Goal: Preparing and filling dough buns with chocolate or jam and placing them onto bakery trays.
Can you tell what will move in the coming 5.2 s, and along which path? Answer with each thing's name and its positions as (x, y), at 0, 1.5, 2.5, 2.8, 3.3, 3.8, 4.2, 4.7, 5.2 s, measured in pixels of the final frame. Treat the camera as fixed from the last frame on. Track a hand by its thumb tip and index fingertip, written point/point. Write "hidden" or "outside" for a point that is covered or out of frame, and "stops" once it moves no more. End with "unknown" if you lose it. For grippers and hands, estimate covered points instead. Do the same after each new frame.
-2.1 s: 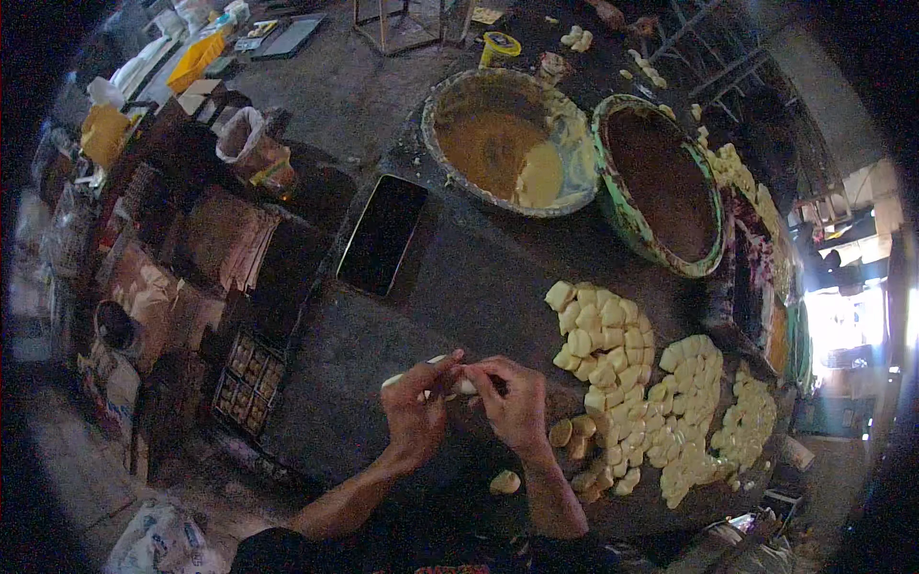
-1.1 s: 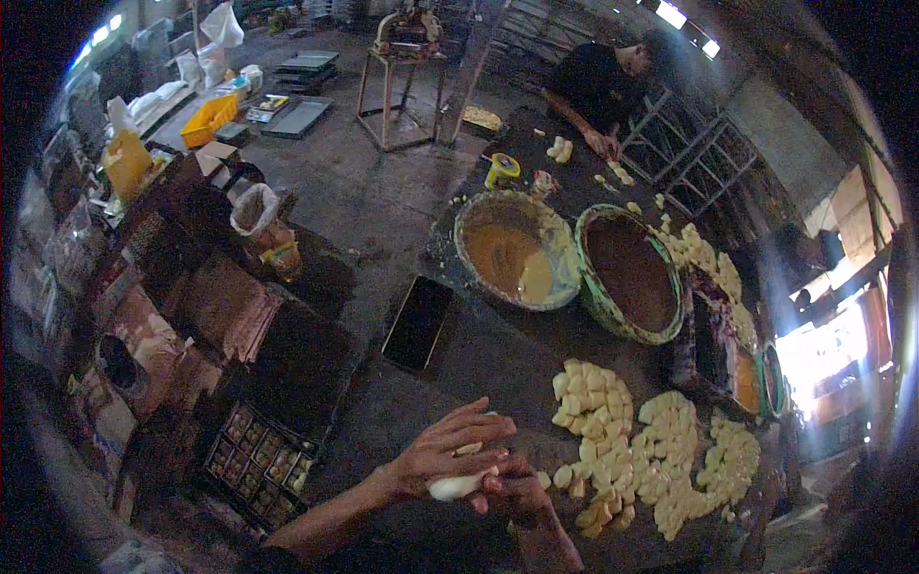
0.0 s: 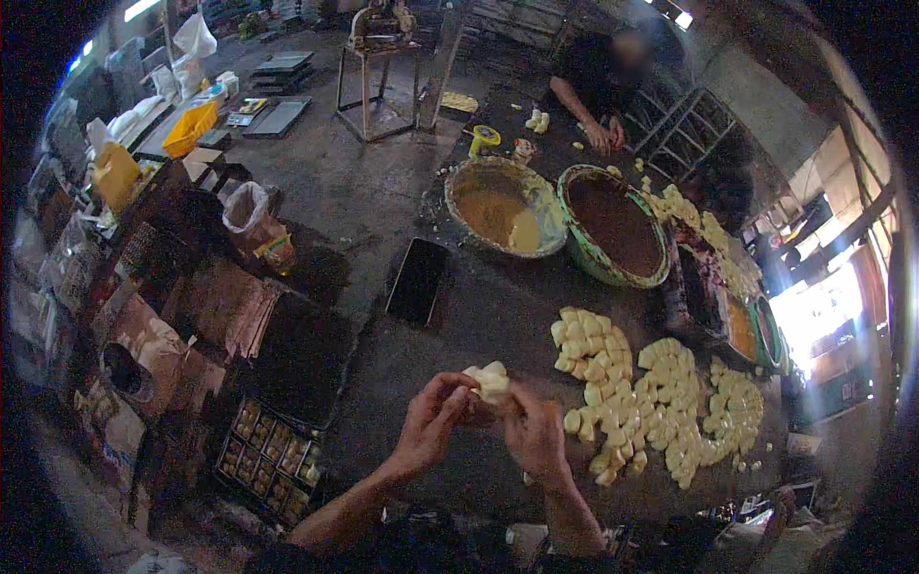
filled dough bun: (494, 375) (494, 375) (494, 375) (494, 375) (495, 376) (472, 430) (492, 434) (508, 379) (485, 375)
pale dough piece: (490, 383) (498, 475) (503, 424) (515, 395) (507, 394) (514, 389) (514, 389) (514, 389) (490, 386)
left hand: (466, 395)/(473, 387) (465, 477)/(474, 468) (496, 421)/(495, 407) (503, 397)/(505, 386) (483, 395)/(485, 375) (479, 447)/(473, 424) (489, 423)/(489, 413) (471, 389)/(457, 371) (456, 423)/(434, 383)
right hand: (494, 408)/(499, 395) (499, 469)/(486, 470) (505, 415)/(502, 406) (516, 403)/(516, 390) (503, 385)/(500, 369) (486, 433)/(487, 424) (496, 436)/(495, 424) (528, 387)/(519, 370) (490, 406)/(466, 365)

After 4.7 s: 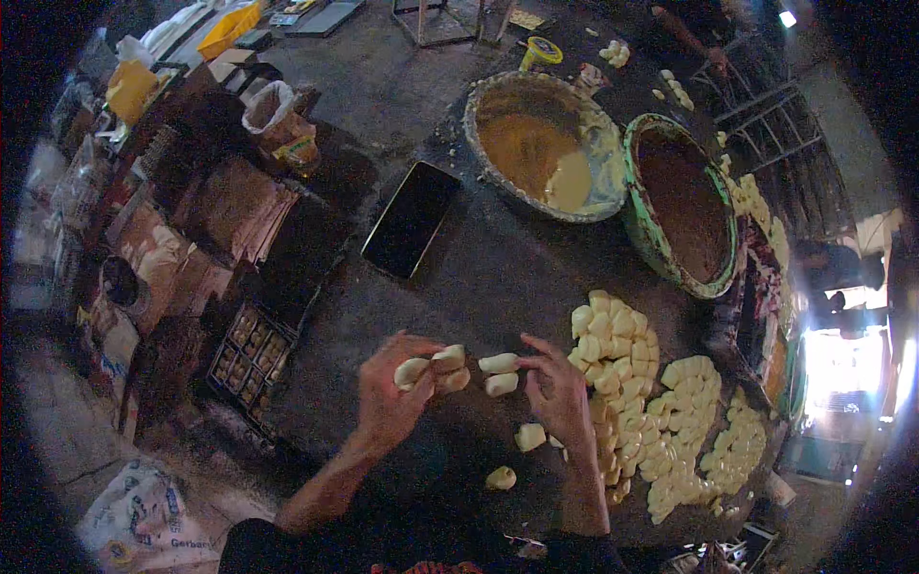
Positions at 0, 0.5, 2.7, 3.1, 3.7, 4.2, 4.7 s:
cluster of shaped dough buns: (432, 370) (435, 374) (496, 531) (496, 541) hidden hidden hidden
filled dough bun: (498, 363) (468, 356) hidden hidden hidden hidden hidden
pale dough piece: (501, 385) (470, 373) hidden hidden hidden hidden hidden
pale dough piece: hidden hidden hidden hidden hidden (496, 422) (543, 367)
left hand: (443, 373)/(432, 345) (422, 404)/(404, 352) (586, 533)/(610, 516) (527, 489)/(560, 461) (567, 535)/(583, 523) (499, 426)/(504, 407) (542, 370)/(545, 361)
right hand: (521, 377)/(515, 354) (468, 391)/(445, 341) (486, 545)/(496, 544) (497, 532)/(502, 528) (510, 542)/(511, 539) (566, 465)/(578, 462) (577, 450)/(587, 442)

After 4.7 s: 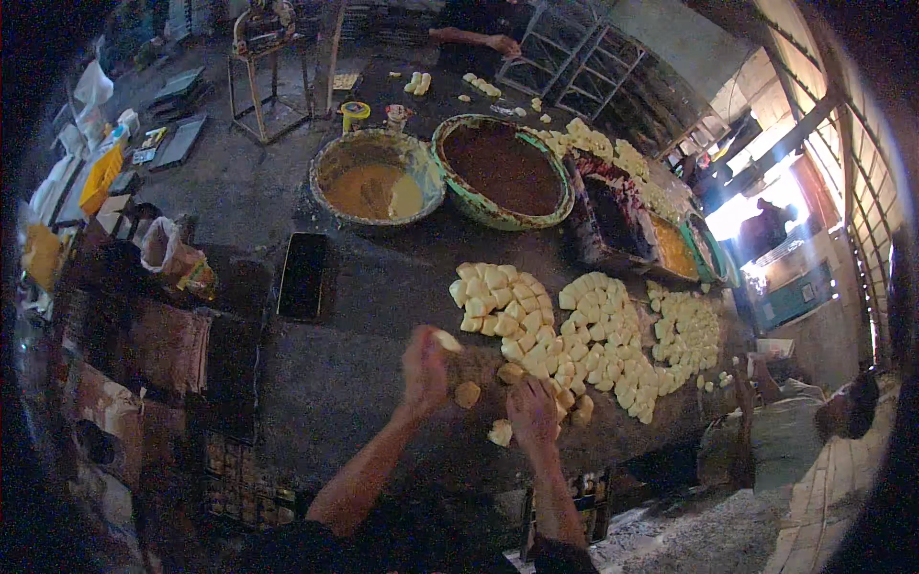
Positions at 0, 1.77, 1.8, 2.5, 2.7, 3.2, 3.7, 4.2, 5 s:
pale dough piece: (447, 342) (331, 251) (331, 214) (405, 352) (403, 424) (273, 511) (314, 553) (368, 424) (355, 398)
left hand: (446, 343)/(447, 337) (370, 341)/(366, 330) (355, 342)/(350, 337) (377, 356)/(385, 349) (396, 434)/(393, 409) (259, 504)/(263, 477) (307, 562)/(289, 550) (373, 427)/(372, 403) (379, 405)/(371, 377)
right hand: (518, 393)/(520, 382) (361, 268)/(354, 265) (347, 237)/(341, 233) (421, 359)/(415, 353) (414, 429)/(416, 430) (308, 550)/(286, 552) (309, 532)/(309, 526) (382, 436)/(373, 416) (400, 335)/(396, 325)

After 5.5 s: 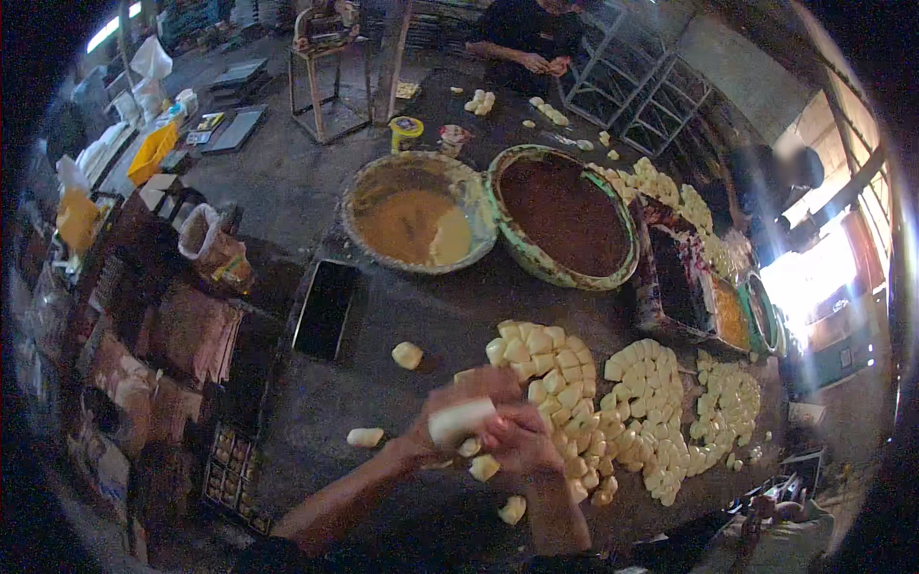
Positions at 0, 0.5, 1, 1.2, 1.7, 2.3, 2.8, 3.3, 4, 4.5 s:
pale dough piece: (459, 423) (517, 329) (369, 457) (279, 528) outside (370, 475) (369, 450) stops
pale dough piece: (408, 354) (408, 354) (408, 354) (408, 354) (408, 354) (408, 354) (408, 354) (367, 475) (426, 241) (430, 421)
left hand: (497, 428)/(505, 397) (495, 351)/(503, 341) (371, 445)/(376, 423) (276, 525)/(282, 506) outside/(245, 569) (364, 479)/(363, 463) (372, 461)/(369, 442) (394, 478)/(384, 444) (350, 419)/(357, 427) (393, 425)/(407, 406)
right hand: (487, 443)/(478, 409) (543, 312)/(523, 319) (397, 480)/(401, 464) (338, 563)/(304, 557) outside (376, 477)/(372, 470) (400, 438)/(399, 423) (387, 478)/(369, 454) (424, 240)/(426, 235) (430, 456)/(432, 439)

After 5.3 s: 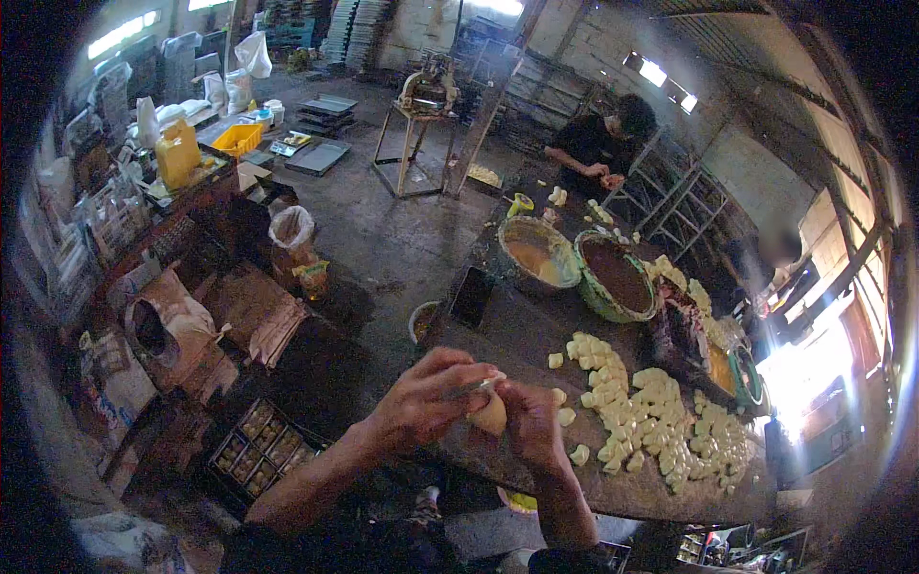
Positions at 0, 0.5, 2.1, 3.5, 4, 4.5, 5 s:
pale dough piece: (488, 409) (531, 384) (515, 375) (515, 375) (515, 375) (515, 375) (506, 382)
pale dough piece: hidden hidden (533, 263) (459, 388) (495, 395) (518, 397) (508, 395)
left hand: (468, 412)/(499, 392) (538, 387)/(539, 382) (523, 349)/(513, 345) (468, 369)/(472, 362) (490, 400)/(494, 381) (517, 391)/(515, 382) (494, 396)/(500, 376)
right hand: (494, 393)/(489, 387) (539, 400)/(534, 377) (541, 284)/(540, 284) (479, 425)/(474, 413) (511, 401)/(515, 392) (522, 402)/(521, 393) (517, 402)/(514, 380)

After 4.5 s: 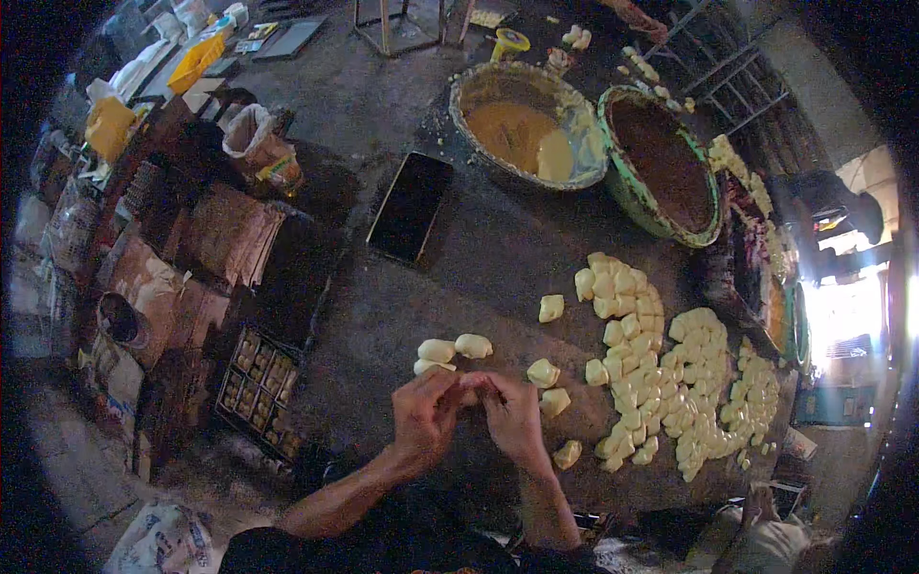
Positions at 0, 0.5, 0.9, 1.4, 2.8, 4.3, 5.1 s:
pale dough piece: (470, 390) (467, 366) (474, 366) hidden hidden (476, 385) hidden
pale dough piece: (543, 373) (543, 373) (548, 376) (557, 381) (406, 526) (510, 364) (510, 364)
pale dough piece: (550, 307) (550, 307) (550, 307) (550, 307) (550, 307) (550, 304) (659, 196)
left hand: (466, 387)/(466, 368) (441, 373)/(450, 343) (458, 372)/(469, 338) (563, 411)/(593, 356) (371, 530)/(380, 515) (475, 420)/(480, 407) (559, 288)/(550, 270)
right hand: (480, 393)/(481, 376) (483, 374)/(478, 344) (501, 381)/(506, 359) (550, 391)/(546, 359) (398, 531)/(372, 523) (546, 317)/(562, 304) (658, 183)/(655, 195)

